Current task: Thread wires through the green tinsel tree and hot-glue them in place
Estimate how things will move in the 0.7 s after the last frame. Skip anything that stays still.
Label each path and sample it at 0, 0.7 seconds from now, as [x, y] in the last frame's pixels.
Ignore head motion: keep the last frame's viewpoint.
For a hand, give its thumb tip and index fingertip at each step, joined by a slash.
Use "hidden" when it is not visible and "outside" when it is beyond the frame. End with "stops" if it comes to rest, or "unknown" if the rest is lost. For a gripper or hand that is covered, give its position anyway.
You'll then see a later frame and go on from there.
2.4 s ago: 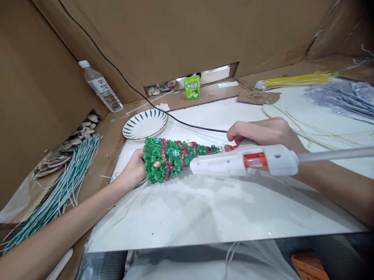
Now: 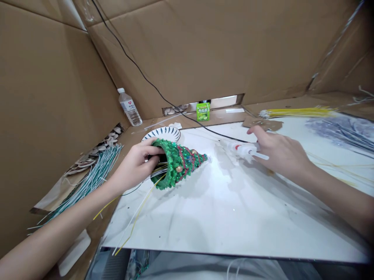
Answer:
green tinsel Christmas tree: [175, 163] [223, 185]
left hand: [161, 157]/[175, 159] [209, 169]/[206, 183]

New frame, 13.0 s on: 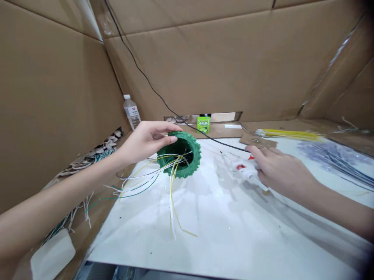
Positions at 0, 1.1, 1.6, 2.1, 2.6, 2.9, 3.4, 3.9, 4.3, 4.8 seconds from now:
green tinsel Christmas tree: [179, 154] [177, 172] [175, 171] [177, 172] [179, 177] [178, 177] [178, 180] [187, 175] stops
white hot glue gun: [247, 169] [232, 166] [231, 165] [227, 162] [224, 161] [224, 161] [222, 161] [223, 159] [223, 160] [226, 160]
left hand: [178, 140]/[184, 133] [151, 168]/[157, 174] [161, 147]/[162, 150] [169, 177]/[170, 159] [162, 182]/[172, 160] [162, 180]/[173, 160] [159, 188]/[175, 158] [172, 189]/[184, 158] [173, 189]/[187, 155] [169, 179]/[183, 152]
right hand: [265, 165]/[252, 155] [248, 164]/[241, 154] [248, 168]/[238, 153] [241, 164]/[233, 149] [236, 163]/[230, 150] [235, 164]/[231, 152] [235, 162]/[230, 151] [237, 160]/[232, 147] [241, 156]/[237, 145] [265, 142]/[265, 133]

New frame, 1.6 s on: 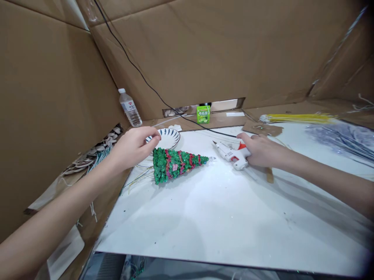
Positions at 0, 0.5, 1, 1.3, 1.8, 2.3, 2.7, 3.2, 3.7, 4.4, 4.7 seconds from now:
green tinsel Christmas tree: [174, 164] [176, 164] [178, 169] [177, 170] [177, 173] [186, 167] stops
white hot glue gun: [233, 154] [228, 151] [225, 151] [225, 151] [223, 150] [224, 149] [223, 149] [227, 149] stops
left hand: [157, 140]/[159, 143] [167, 170]/[169, 152] [160, 175]/[170, 153] [160, 173]/[172, 153] [158, 181]/[173, 150] [171, 182]/[182, 150] [172, 182]/[185, 147] [168, 172]/[181, 144] [167, 171]/[179, 149] [170, 181]/[182, 147] [170, 184]/[184, 148]
right hand: [250, 156]/[240, 142] [243, 153]/[235, 138] [238, 153]/[232, 139] [237, 153]/[232, 141] [237, 151]/[232, 140] [239, 149]/[233, 136] [243, 145]/[239, 133] [269, 128]/[269, 118] [276, 128]/[278, 121] [281, 128]/[281, 123] [280, 129]/[281, 123]

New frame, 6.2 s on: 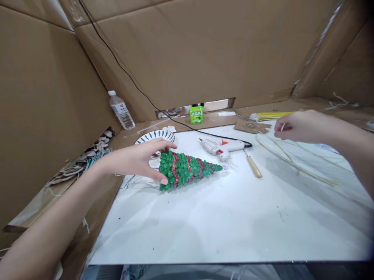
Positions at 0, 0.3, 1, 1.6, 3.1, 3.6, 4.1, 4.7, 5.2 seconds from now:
yellow and white wire pair: hidden [288, 120] [240, 139] [248, 136] [237, 139] [238, 138] [224, 161] [224, 162] [245, 164]
left hand: [168, 180]/[179, 148] [170, 184]/[181, 152] [166, 157]/[172, 143] [189, 171]/[178, 170] [167, 156]/[175, 155] [182, 163]/[179, 167] [189, 172]/[187, 178] [180, 169]/[181, 166] [159, 150]/[158, 153]

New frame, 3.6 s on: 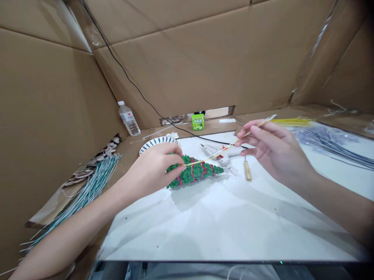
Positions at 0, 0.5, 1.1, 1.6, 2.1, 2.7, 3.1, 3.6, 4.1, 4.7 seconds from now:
green tinsel Christmas tree: [192, 171] [192, 171] [192, 171] [192, 171] [188, 170] [187, 170] [188, 170] [187, 170] [185, 170] [183, 170]
yellow and white wire pair: [233, 144] [222, 165] [222, 165] [240, 167] [245, 182] [244, 208] [238, 210] [238, 201] [233, 189] [220, 181]
left hand: [185, 166]/[182, 170] [190, 174]/[189, 179] [182, 171]/[184, 169] [164, 155]/[163, 157] [166, 163]/[163, 170] [164, 165]/[161, 171] [165, 165]/[163, 172] [166, 167]/[165, 174] [167, 171]/[163, 176] [169, 172]/[168, 171]
right hand: [253, 128]/[247, 130] [223, 159]/[218, 167] [219, 161]/[224, 175] [219, 164]/[218, 171] [219, 171]/[220, 171] [216, 180]/[220, 181] [215, 189]/[216, 187] [213, 184]/[214, 183] [206, 176]/[205, 176] [193, 171]/[196, 174]

